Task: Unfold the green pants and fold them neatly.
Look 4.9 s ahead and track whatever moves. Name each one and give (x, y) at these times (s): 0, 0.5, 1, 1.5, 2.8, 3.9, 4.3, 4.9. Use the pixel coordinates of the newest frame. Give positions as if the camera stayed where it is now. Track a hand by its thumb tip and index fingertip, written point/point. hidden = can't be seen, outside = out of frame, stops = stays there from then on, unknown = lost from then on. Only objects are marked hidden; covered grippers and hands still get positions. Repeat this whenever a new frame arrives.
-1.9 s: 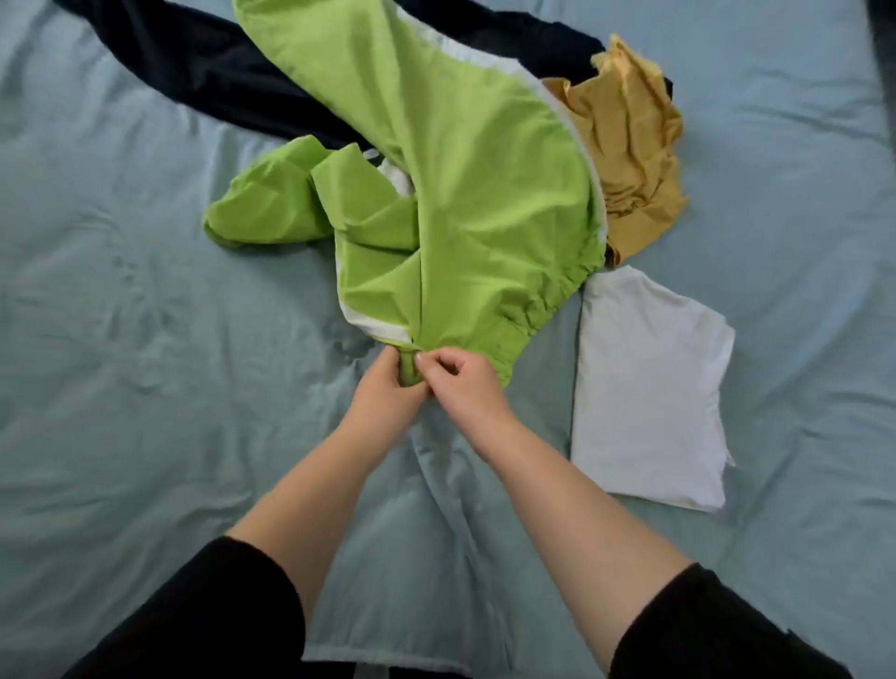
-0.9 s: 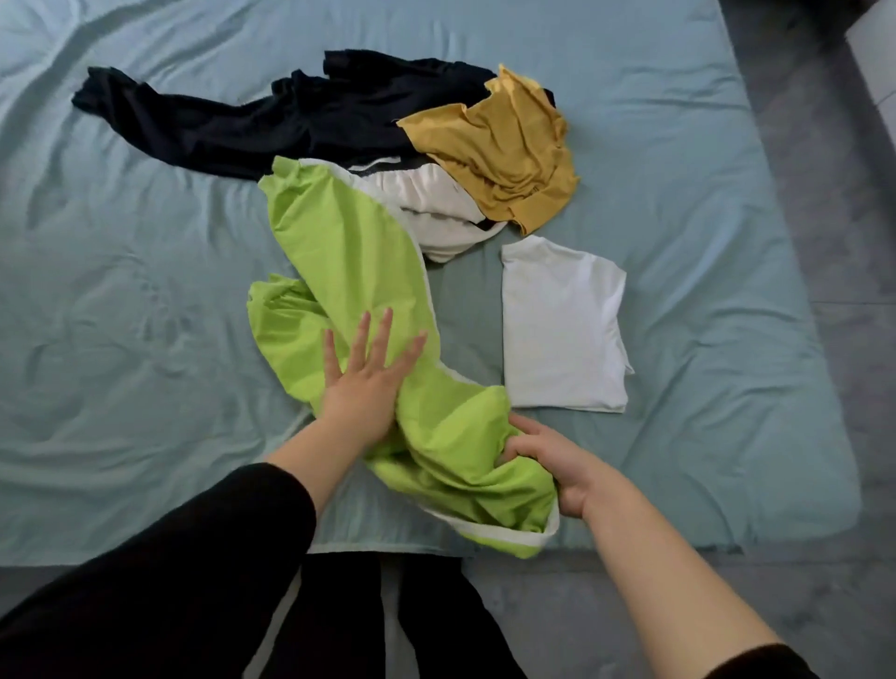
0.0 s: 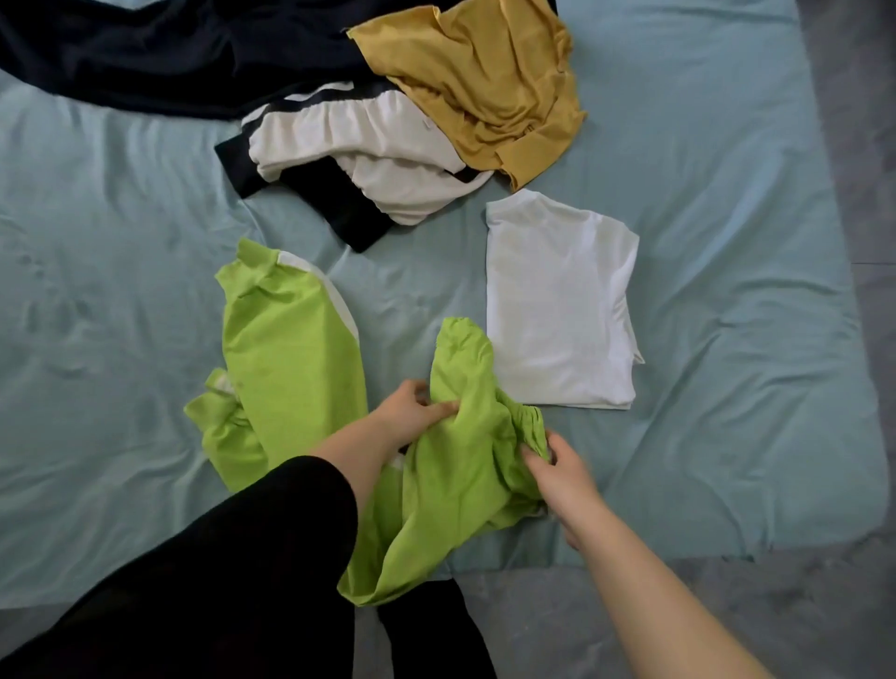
green pants with white stripes: (441, 490) (356, 414) (300, 262) (295, 270) (244, 310) (257, 316) (251, 325) (295, 333)
left hand: (461, 400)/(435, 388) (300, 310)/(283, 302) (225, 224)/(204, 199) (267, 368)/(261, 352) (172, 447)/(186, 450) (166, 511)/(148, 464) (351, 487)/(338, 465) (421, 517)/(429, 534)
right hand: (520, 448)/(516, 430) (493, 305)/(495, 298) (354, 205)/(383, 177) (282, 361)/(297, 371) (232, 450)/(282, 463) (310, 482)/(317, 474) (326, 539)/(328, 559) (448, 525)/(444, 497)

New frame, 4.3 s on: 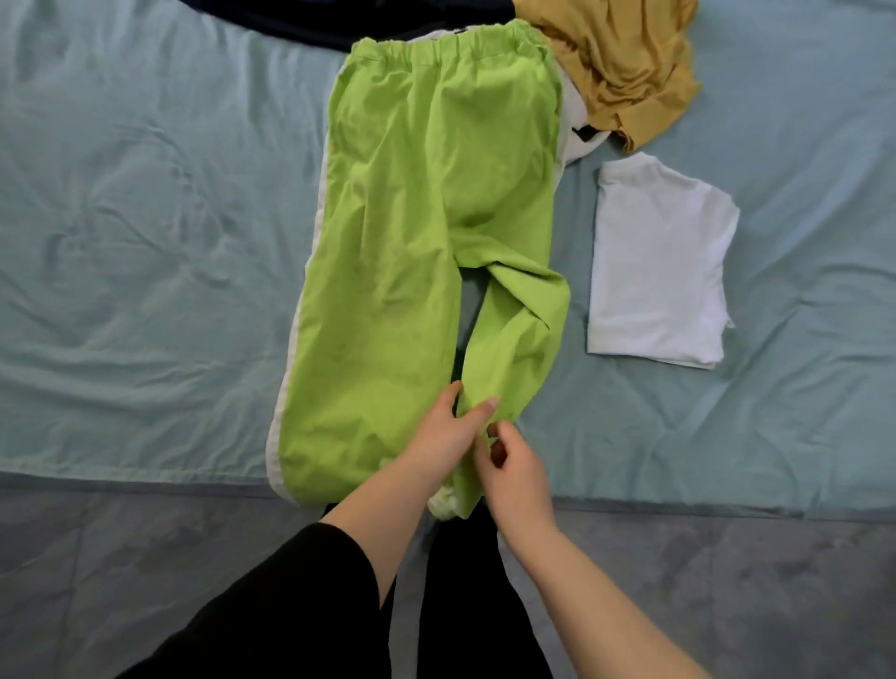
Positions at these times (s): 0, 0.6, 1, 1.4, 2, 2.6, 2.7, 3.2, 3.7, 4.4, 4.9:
green pants with white stripes: (427, 245) (466, 256) (470, 267) (454, 273) (456, 280) (450, 269) (450, 278) (446, 272) (435, 259) (438, 248) (446, 214)
left hand: (497, 400)/(468, 385) (550, 434)/(543, 454) (516, 447)/(510, 425) (482, 442)/(485, 429) (473, 467)/(475, 467) (470, 424)/(464, 434) (439, 393)/(430, 399) (298, 278)/(303, 298) (282, 254)/(283, 261) (326, 93)/(326, 98) (354, 73)/(317, 24)
right hand: (472, 442)/(482, 456) (581, 440)/(574, 418) (536, 509)/(522, 493) (537, 429)/(535, 429) (607, 487)/(620, 494) (595, 431)/(606, 419) (592, 415)/(608, 392) (397, 352)/(396, 314) (369, 311)/(375, 285) (566, 140)/(566, 147) (537, 97)/(554, 71)

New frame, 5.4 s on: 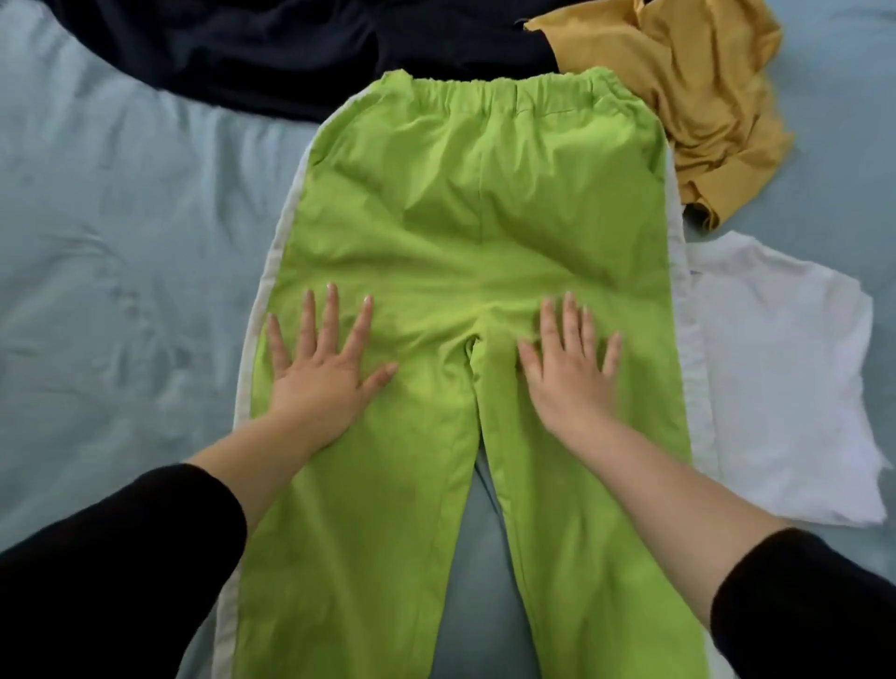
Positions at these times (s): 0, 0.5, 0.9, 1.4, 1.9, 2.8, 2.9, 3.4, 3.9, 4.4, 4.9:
green pants with white stripes: (476, 329) (476, 329) (464, 364) (453, 425) (471, 421) (478, 371) (485, 368) (582, 430) (584, 428) (573, 441) (559, 435)
left hand: (399, 359)/(369, 296) (366, 611)/(346, 509) (257, 669)/(227, 649) outside outside outside/(276, 653) outside/(328, 660) outside outside (541, 667)/(538, 671) (509, 458)/(479, 456)
right hand: (515, 338)/(539, 293) (398, 587)/(414, 513) outside outside outside (409, 637)/(406, 616) (425, 627)/(414, 620) (669, 628)/(655, 619) (717, 626)/(714, 625) (686, 660)/(698, 676) (587, 558)/(584, 489)

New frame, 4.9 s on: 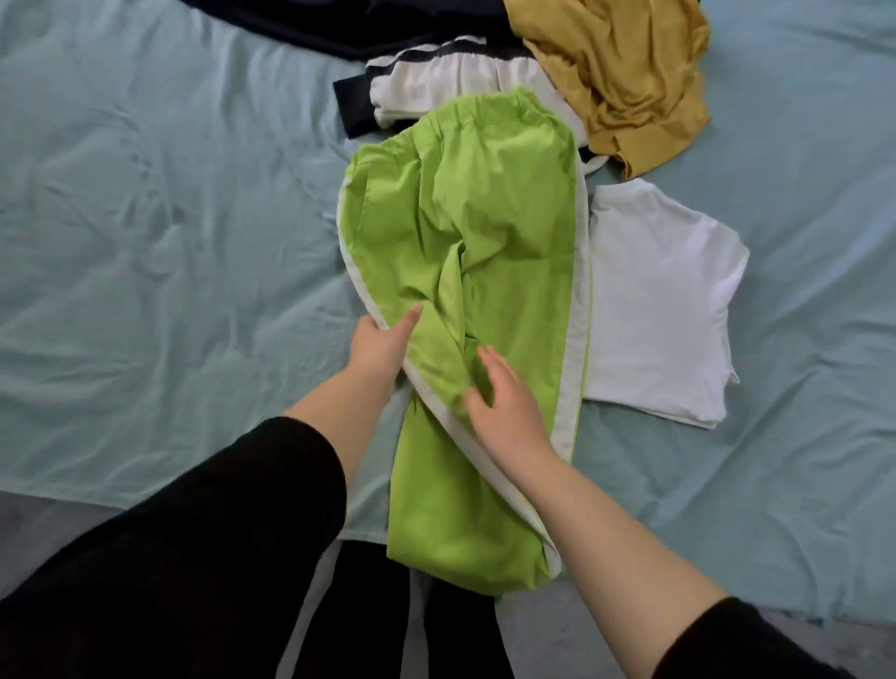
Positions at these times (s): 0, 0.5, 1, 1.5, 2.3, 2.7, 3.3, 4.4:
green pants with white stripes: (476, 322) (470, 327) (491, 311) (492, 309) (467, 267) (463, 296) (463, 296) (468, 267)
left hand: (420, 308)/(403, 316) (429, 229)/(446, 177) (586, 235)/(571, 183) (476, 144)/(460, 156) (453, 87)/(396, 38) (455, 295)/(448, 242) (416, 549)/(432, 447) (426, 333)/(426, 365)
right hand: (467, 387)/(477, 344) (458, 201)/(428, 218) (571, 132)/(563, 154) (575, 179)/(582, 178) (549, 128)/(565, 91) (506, 300)/(510, 258) (500, 517)/(503, 463) (549, 349)/(542, 390)

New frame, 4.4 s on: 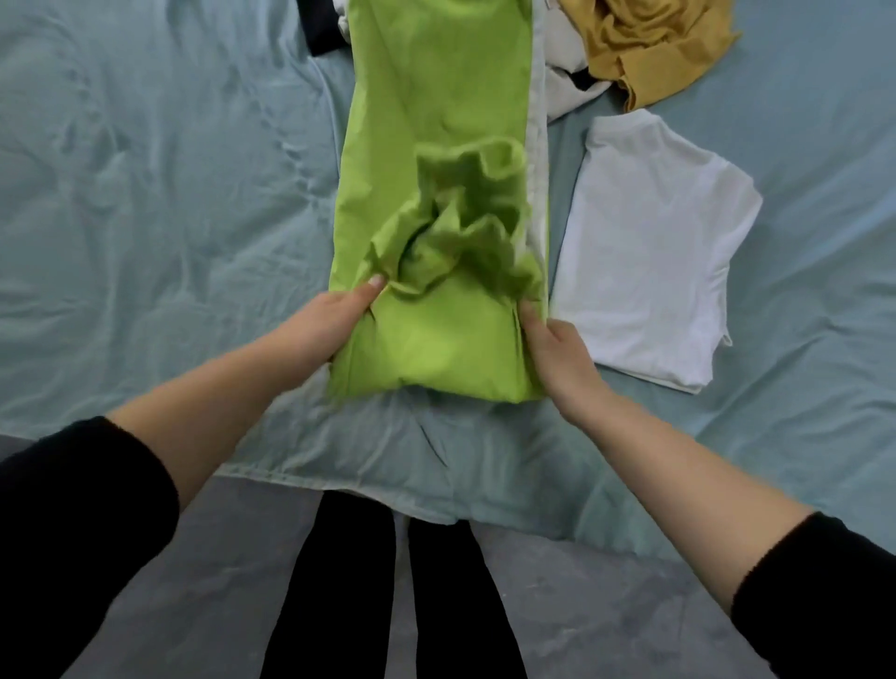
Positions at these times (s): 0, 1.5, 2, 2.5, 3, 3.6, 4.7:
green pants with white stripes: (441, 210) (433, 256) (435, 253) (431, 355) (440, 377) (439, 378) (493, 347)
left hand: (380, 280)/(383, 316) (471, 324)/(422, 270) (504, 317)/(423, 262) (308, 338)/(387, 359) (395, 391)/(378, 388) (455, 363)/(435, 301) (433, 346)/(420, 329)
right hand: (518, 303)/(510, 348) (490, 254)/(524, 240) (476, 117)/(472, 108) (502, 390)/(474, 380) (530, 455)/(501, 437) (458, 354)/(463, 309) (547, 354)/(555, 346)

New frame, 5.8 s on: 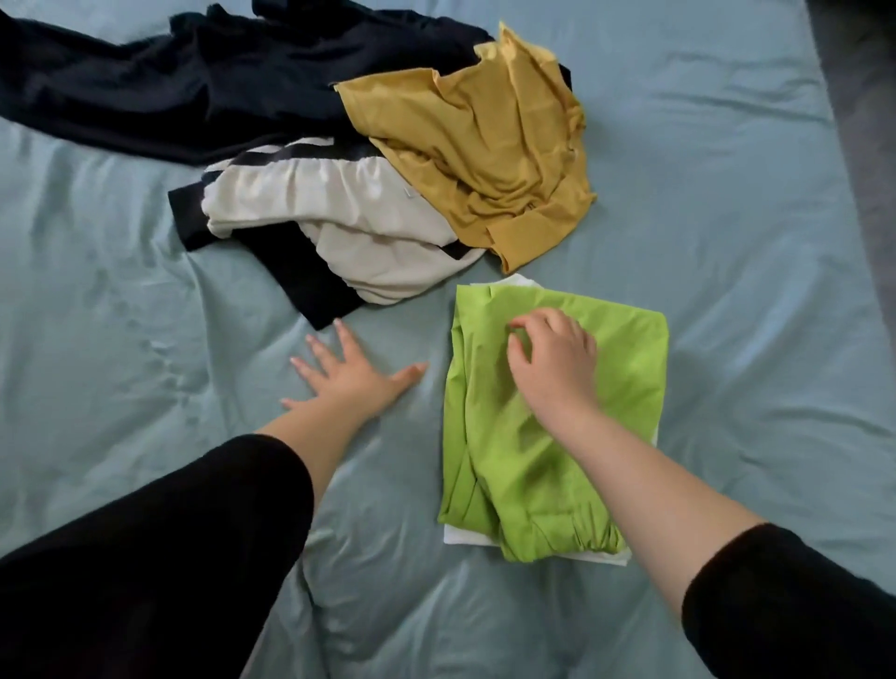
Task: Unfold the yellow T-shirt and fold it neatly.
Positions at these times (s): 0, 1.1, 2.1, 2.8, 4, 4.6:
yellow T-shirt: (487, 147) (307, 366) (92, 510) (19, 590) (136, 431) (115, 463)
left hand: (429, 366)/(338, 320) (280, 437)/(296, 431) (29, 578)/(37, 533) outside outside outside
right hand: (515, 333)/(514, 320) (290, 481)/(279, 460) (200, 530)/(188, 527) (194, 521)/(209, 537) (224, 429)/(262, 407) (266, 535)/(269, 548)

